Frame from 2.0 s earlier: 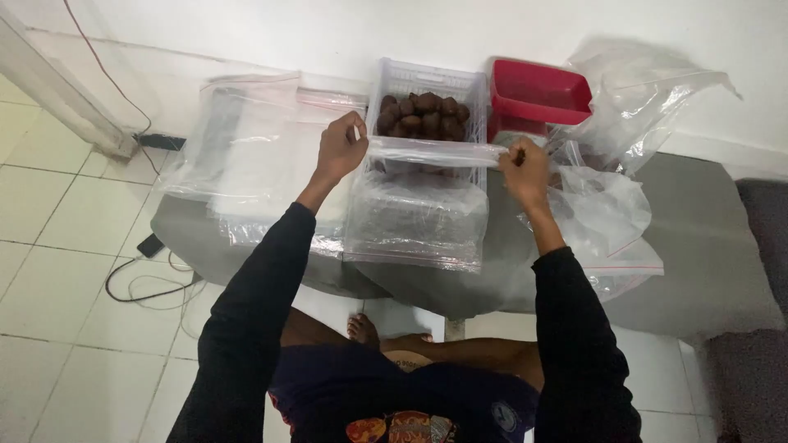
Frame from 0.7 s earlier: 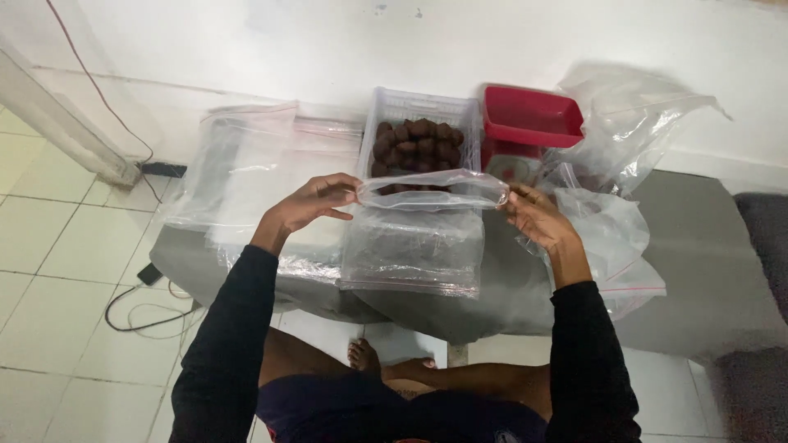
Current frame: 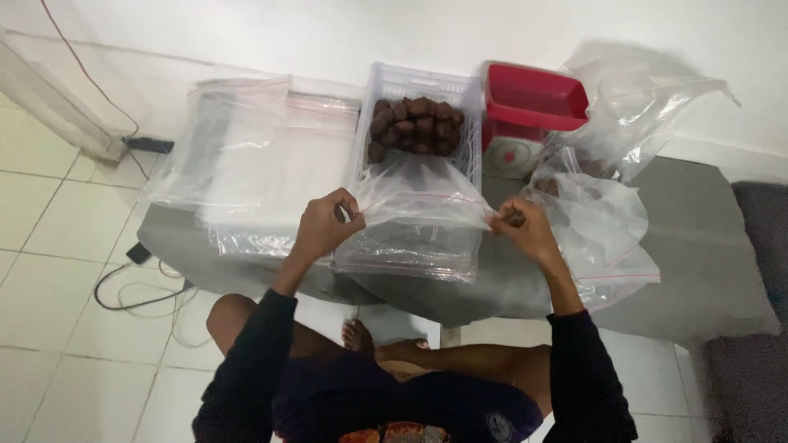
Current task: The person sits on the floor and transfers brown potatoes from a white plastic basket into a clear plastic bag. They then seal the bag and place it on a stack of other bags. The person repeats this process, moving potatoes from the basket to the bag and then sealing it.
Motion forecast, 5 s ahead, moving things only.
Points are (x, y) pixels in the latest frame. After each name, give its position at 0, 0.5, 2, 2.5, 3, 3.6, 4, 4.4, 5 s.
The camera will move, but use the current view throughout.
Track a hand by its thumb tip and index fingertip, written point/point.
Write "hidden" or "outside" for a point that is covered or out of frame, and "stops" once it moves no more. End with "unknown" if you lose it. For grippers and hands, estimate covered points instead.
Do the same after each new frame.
clear zip-top plastic bag: (425, 194) (422, 208) (427, 168) (430, 165) (445, 166) stops
left hand: (366, 219)/(354, 215) (348, 233)/(343, 236) (368, 159)/(377, 144) (389, 143)/(397, 132) (398, 136)/(400, 131) (393, 136)/(394, 130) (393, 138)/(394, 132) (394, 141)/(394, 134) (401, 142)/(399, 138)
right hand: (489, 222)/(497, 219) (498, 238)/(500, 255) (447, 192)/(478, 146) (409, 146)/(402, 139) (410, 139)/(409, 131) (406, 131)/(405, 125) (397, 138)/(399, 131) (397, 140)/(396, 133) (402, 146)/(402, 143)

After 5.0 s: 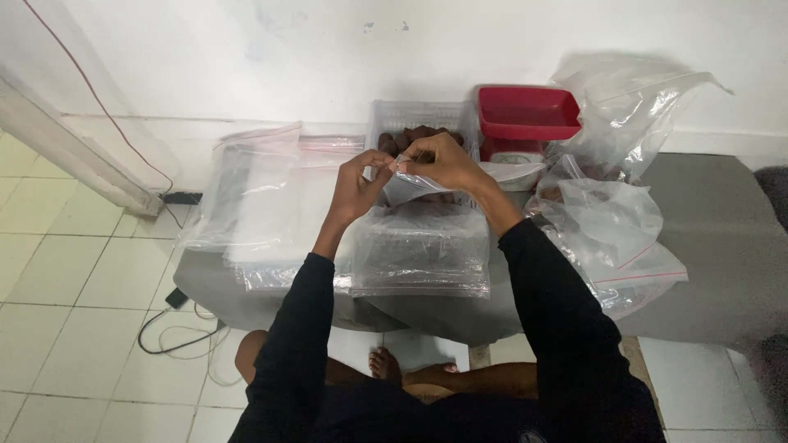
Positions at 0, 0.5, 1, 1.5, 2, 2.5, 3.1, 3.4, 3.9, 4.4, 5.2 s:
left hand: (396, 165)/(396, 162) (396, 166)/(398, 161) (398, 165)/(397, 161) (395, 167)/(398, 163) (393, 164)/(395, 160) (392, 162)/(393, 158) (379, 161)/(371, 167) (376, 164)/(366, 170) (385, 169)/(372, 163) (380, 174)/(372, 173) (388, 174)/(373, 172)

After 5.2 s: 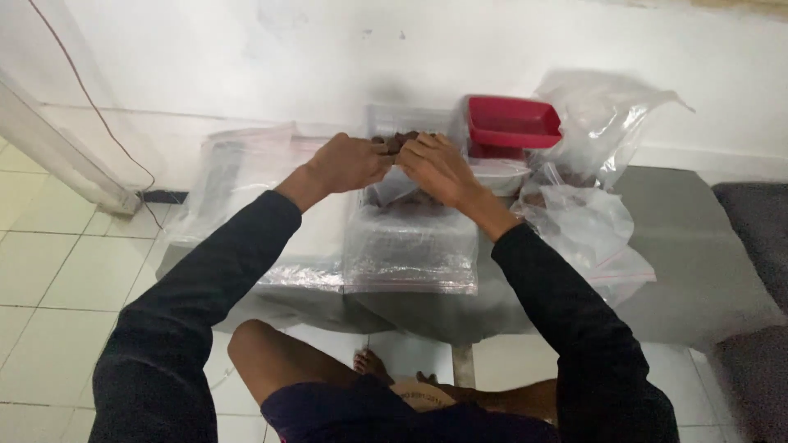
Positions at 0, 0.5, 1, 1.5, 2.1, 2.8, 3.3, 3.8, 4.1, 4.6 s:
clear zip-top plastic bag: (433, 187) (423, 187) (431, 182) (429, 182) (417, 180) (424, 177) stops
left hand: (387, 171)/(371, 169) (379, 170)/(372, 167) (383, 163)/(385, 160) (388, 161)/(388, 159) (377, 157)/(383, 155) (371, 152)/(375, 150) stops
right hand: (393, 153)/(405, 161) (399, 167)/(412, 168) (406, 162)/(410, 160) (420, 162)/(422, 160) (434, 161)/(435, 156) (469, 155)/(473, 157) (489, 155)/(496, 158) (494, 159)/(502, 158) (500, 142)/(511, 159) (509, 157)/(511, 156)

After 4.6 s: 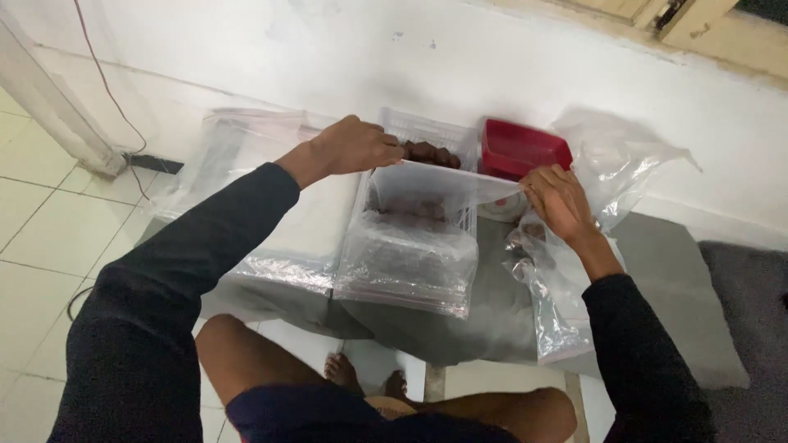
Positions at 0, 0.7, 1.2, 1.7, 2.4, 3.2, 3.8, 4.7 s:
clear zip-top plastic bag: (440, 191) (439, 190) (438, 190) (439, 182) (450, 202) (453, 214) stops
left hand: (390, 159)/(394, 155) (388, 155)/(388, 153) (390, 158)/(382, 153) (392, 149)/(377, 155) (398, 173)/(397, 180) (407, 218)/(405, 226) (393, 238)/(391, 244) (396, 238)/(396, 236)
right hand: (524, 187)/(526, 187) (527, 195)/(529, 195) (532, 190)/(534, 193) (533, 191)/(533, 189) (534, 202)/(532, 203) (410, 230)/(411, 224) (402, 240)/(404, 237) (406, 244)/(407, 240)

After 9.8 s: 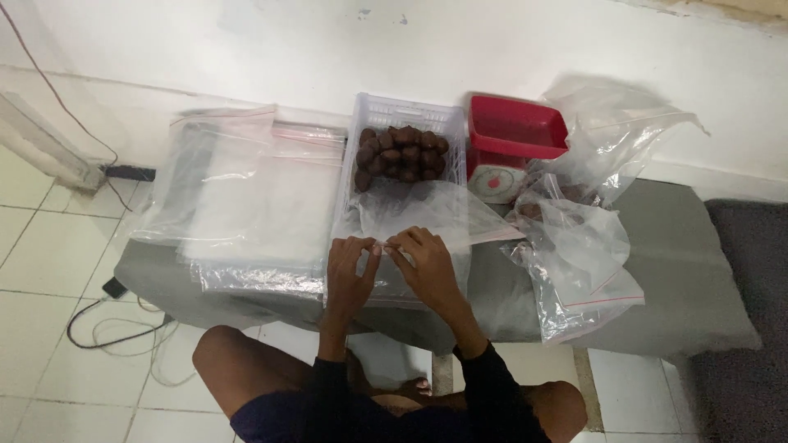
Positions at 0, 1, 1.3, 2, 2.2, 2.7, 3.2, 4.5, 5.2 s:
clear zip-top plastic bag: (427, 215) (429, 213) (433, 212) (449, 215) (450, 214) (446, 212) stops
left hand: (379, 247)/(379, 247) (376, 247)/(377, 247) (381, 244)/(381, 242) (376, 211)/(373, 219) (369, 209)/(371, 217) (362, 200)/(367, 208) (366, 198)/(365, 206) (366, 195)/(368, 204) (356, 192)/(354, 207)
right hand: (388, 246)/(386, 244) (386, 246)/(385, 245) (392, 244)/(392, 242) (404, 215)/(405, 217) (404, 219)/(407, 220) (402, 210)/(402, 208) (397, 203)/(400, 202) (394, 201)/(397, 202) (387, 207)/(393, 206)

